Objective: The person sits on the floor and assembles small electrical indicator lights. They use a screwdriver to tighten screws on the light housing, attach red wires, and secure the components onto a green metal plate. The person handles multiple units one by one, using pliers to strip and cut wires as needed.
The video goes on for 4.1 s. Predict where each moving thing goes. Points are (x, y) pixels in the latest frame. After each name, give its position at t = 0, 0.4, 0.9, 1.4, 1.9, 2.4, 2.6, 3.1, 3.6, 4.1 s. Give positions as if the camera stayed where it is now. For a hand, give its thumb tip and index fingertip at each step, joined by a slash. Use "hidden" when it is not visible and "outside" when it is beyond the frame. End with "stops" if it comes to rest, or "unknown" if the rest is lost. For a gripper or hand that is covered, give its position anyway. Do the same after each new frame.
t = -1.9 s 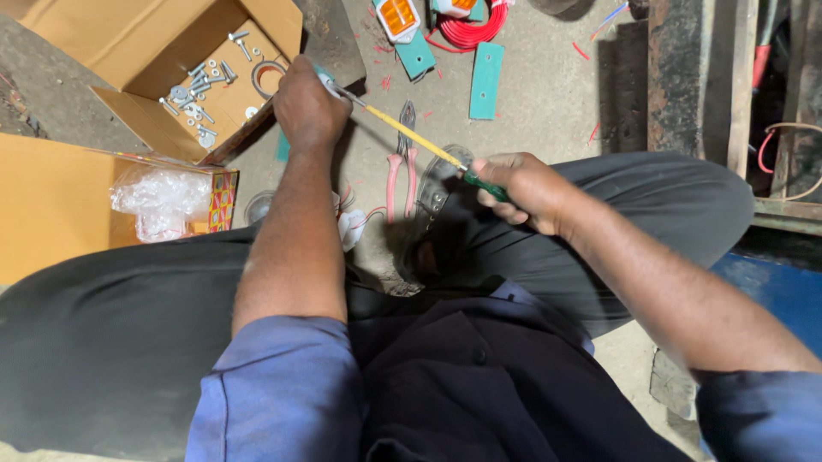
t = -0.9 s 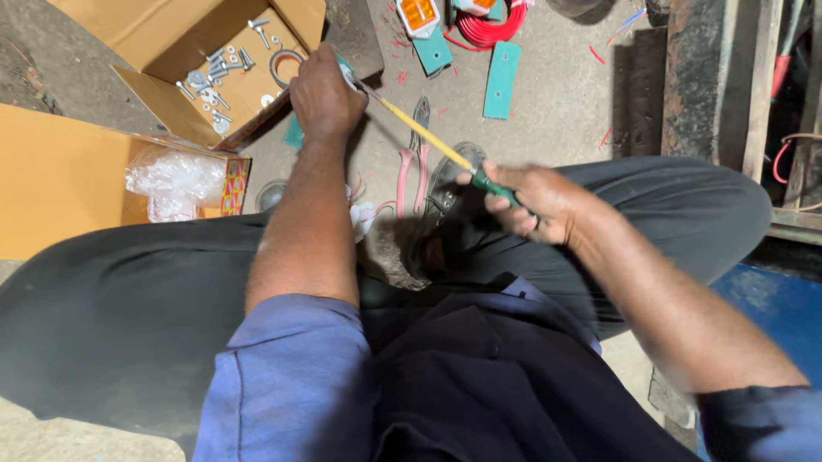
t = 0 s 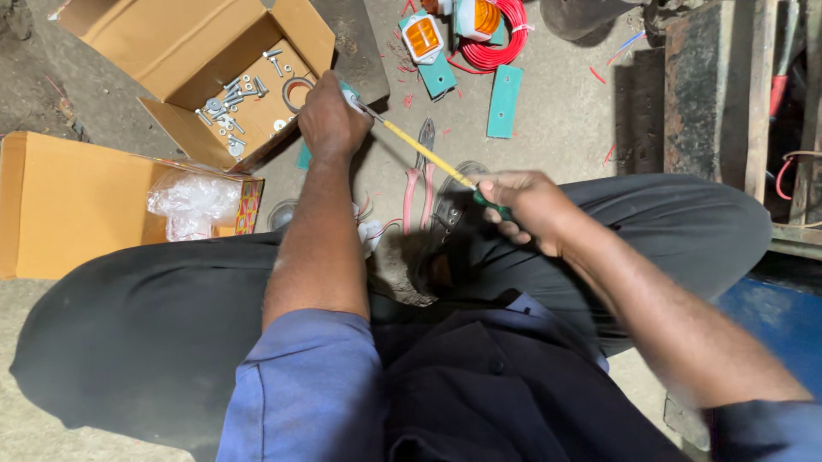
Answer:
screwdriver with yellow shaft and green handle: (444, 166) (456, 159) (459, 164) (457, 154) (453, 155) (462, 169) (453, 158) (459, 151) (469, 151) (477, 167)
right hand: (487, 187)/(472, 186) (485, 199)/(478, 167) (475, 190)/(471, 159) (490, 174)/(482, 146) (496, 166)/(482, 141) (487, 186)/(481, 152) (492, 178)/(483, 150) (492, 180)/(486, 153) (481, 185)/(476, 157) (484, 184)/(479, 158)

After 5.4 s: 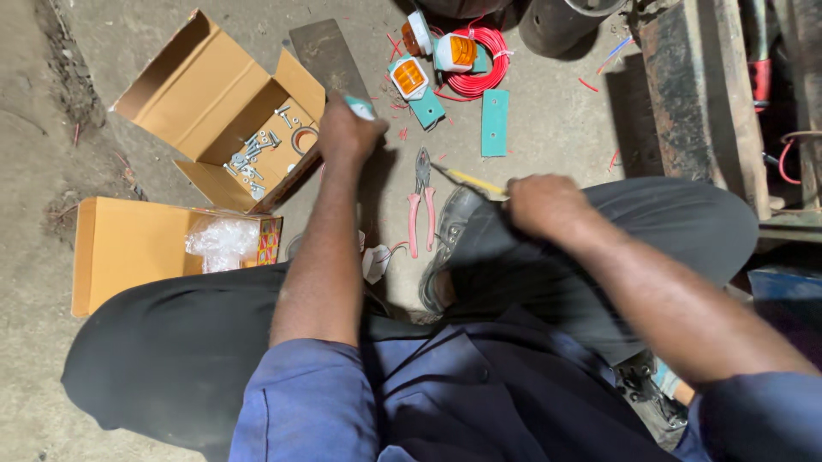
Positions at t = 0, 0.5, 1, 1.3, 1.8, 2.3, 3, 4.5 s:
screwdriver with yellow shaft and green handle: (488, 187) (498, 176) (412, 200) (407, 175) stops
amber light mounted on green plate: (360, 109) (435, 91) stops
green plate with two holes: (495, 123) (495, 123) (495, 123) (495, 123) (498, 115) (511, 105) (428, 119) (375, 136)
amber indicator light with white housing: hidden (348, 239) (348, 239) (348, 239) (348, 239) (357, 228) (368, 214) (367, 165)
left hand: (385, 124)/(343, 102) (355, 71)/(332, 58) (230, 95)/(208, 86) (224, 144)/(219, 147) (277, 160)/(268, 165) (385, 238)/(376, 225) (370, 201)/(365, 198) (385, 152)/(376, 147)
right hand: (508, 205)/(520, 197) (511, 218)/(521, 209) (466, 213)/(461, 208) (476, 178)/(478, 172) (486, 138)/(536, 113) (494, 114)/(536, 108) (423, 143)/(434, 110) (406, 155)/(402, 102)

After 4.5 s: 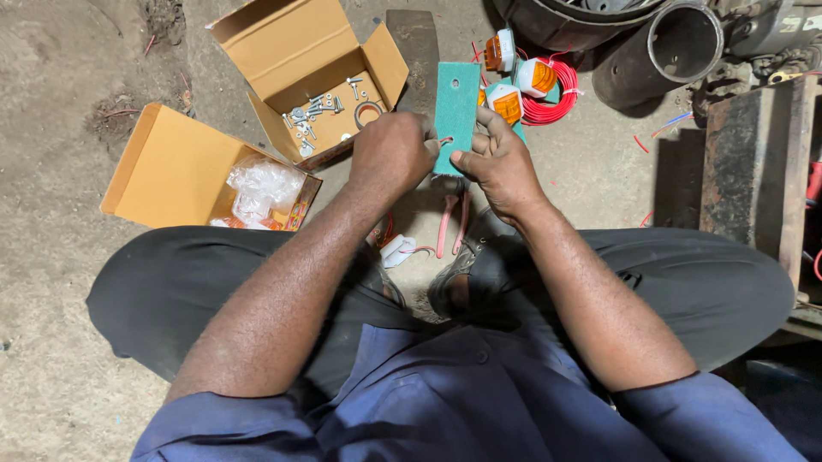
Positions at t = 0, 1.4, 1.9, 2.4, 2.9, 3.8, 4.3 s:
green plate with two holes: (456, 118) (436, 119) (451, 141) (460, 126) (483, 138) (442, 134) (439, 134)
amber indicator light with white housing: (430, 148) (423, 163) (436, 176) (450, 172) (474, 142) (437, 120) (439, 117)
left hand: (436, 147)/(427, 140) (437, 143)/(430, 140) (441, 149)/(445, 148) (457, 150)/(458, 100) (492, 176)/(480, 95) (458, 109)/(458, 89) (459, 129)/(451, 89)
right hand: (455, 155)/(465, 106) (462, 151)/(449, 118) (460, 146)/(460, 135) (493, 114)/(494, 119) (531, 93)/(522, 101) (471, 134)/(480, 109) (480, 161)/(477, 164)

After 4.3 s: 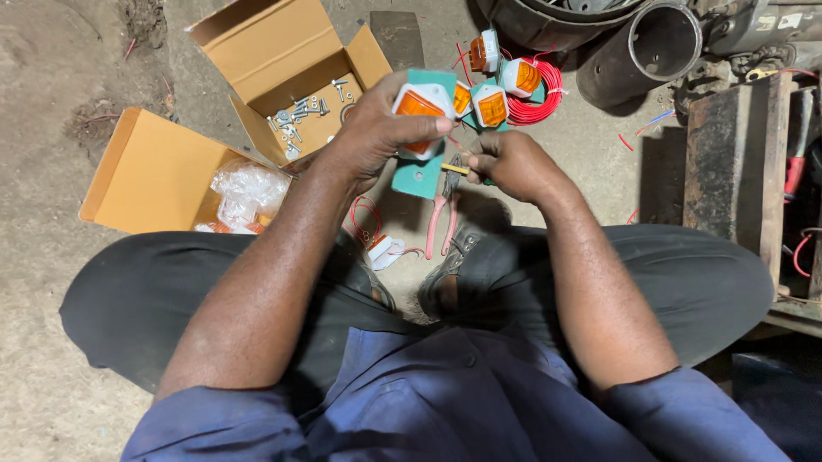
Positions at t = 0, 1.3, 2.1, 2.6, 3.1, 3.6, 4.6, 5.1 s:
green plate with two holes: (423, 135) (441, 147) (446, 143) (441, 134) (443, 136) (444, 142) (470, 144) (557, 186)
amber indicator light with white housing: (421, 118) (450, 125) (454, 123) (446, 115) (448, 120) (452, 126) (479, 127) (573, 173)
left hand: (445, 129)/(437, 90) (472, 154)/(455, 85) (471, 156)/(454, 80) (466, 143)/(447, 75) (470, 156)/(444, 76) (472, 157)/(454, 86) (498, 165)/(481, 103) (297, 131)/(297, 135)
right hand: (468, 162)/(465, 164) (431, 175)/(463, 87) (442, 169)/(470, 84) (478, 159)/(491, 63) (474, 135)/(484, 63) (443, 173)/(465, 85) (485, 120)/(470, 114) (583, 168)/(560, 156)

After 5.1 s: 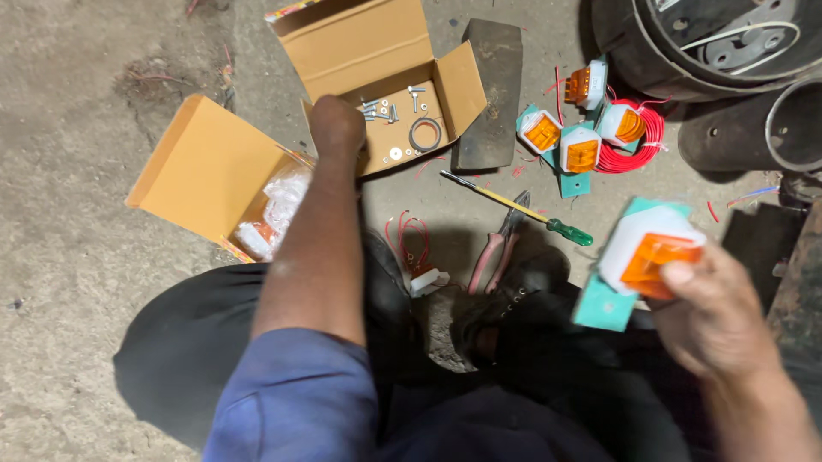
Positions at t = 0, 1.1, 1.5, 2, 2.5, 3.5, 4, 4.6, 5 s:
green plate with two holes: (632, 264) (620, 256) (609, 258) (609, 268) (599, 274) (590, 269) (584, 272) (590, 274) (585, 269)
amber indicator light with white housing: (655, 257) (648, 252) (636, 258) (635, 270) (623, 276) (610, 271) (603, 274) (611, 277) (603, 269)
left hand: (348, 111)/(347, 115) (333, 134)/(338, 137) (330, 124)/(328, 123) (331, 122)/(335, 126) (323, 133)/(315, 131) (327, 130)/(327, 131) (333, 128)/(333, 126) (317, 130)/(310, 134) (322, 122)/(321, 125)
right hand: (672, 260)/(642, 228) (679, 264)/(633, 229) (663, 268)/(621, 224) (663, 281)/(617, 237) (646, 290)/(612, 242) (626, 281)/(599, 239) (612, 282)/(596, 232) (630, 291)/(599, 242) (618, 277)/(590, 242)

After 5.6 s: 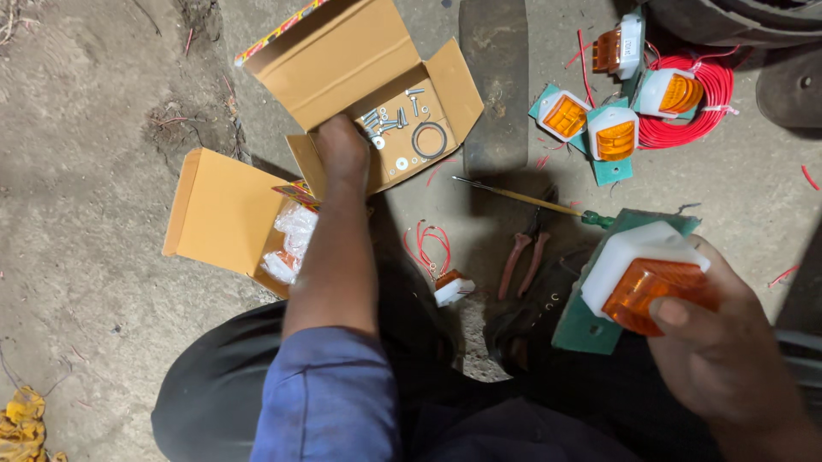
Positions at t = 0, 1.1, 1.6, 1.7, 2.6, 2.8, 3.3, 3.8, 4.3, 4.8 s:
green plate with two holes: (623, 281) (637, 241) (608, 207) (585, 203) (555, 196) (550, 192) (548, 193) (545, 186) (563, 177) (558, 164)
amber indicator light with white housing: (647, 282) (662, 234) (622, 191) (596, 185) (562, 178) (557, 174) (555, 172) (553, 164) (576, 157) (570, 147)
cardboard box of bolts and washers: (383, 123) (383, 123) (383, 123) (383, 123) (383, 123) (383, 123) (383, 123) (383, 123) (377, 103) (367, 93)
cardboard box of plastic-wrapped lights: (290, 241) (290, 241) (290, 241) (290, 241) (290, 241) (290, 241) (304, 222) (304, 201) (299, 168) (299, 168)
left hand: (350, 128)/(354, 128) (474, 181)/(473, 180) (488, 144)/(475, 145) (517, 116)/(517, 117) (503, 157)/(475, 147) (420, 158)/(405, 138) (378, 166)/(345, 149) (378, 150)/(325, 143) (414, 127)/(377, 95) (370, 86)/(356, 87)
right hand: (667, 302)/(635, 251) (680, 247)/(655, 193) (621, 196)/(613, 156) (596, 187)/(587, 157) (558, 170)/(548, 161) (554, 167)/(549, 158) (551, 168)/(545, 153) (551, 159)/(545, 146) (573, 153)/(560, 135) (570, 141)/(560, 122)

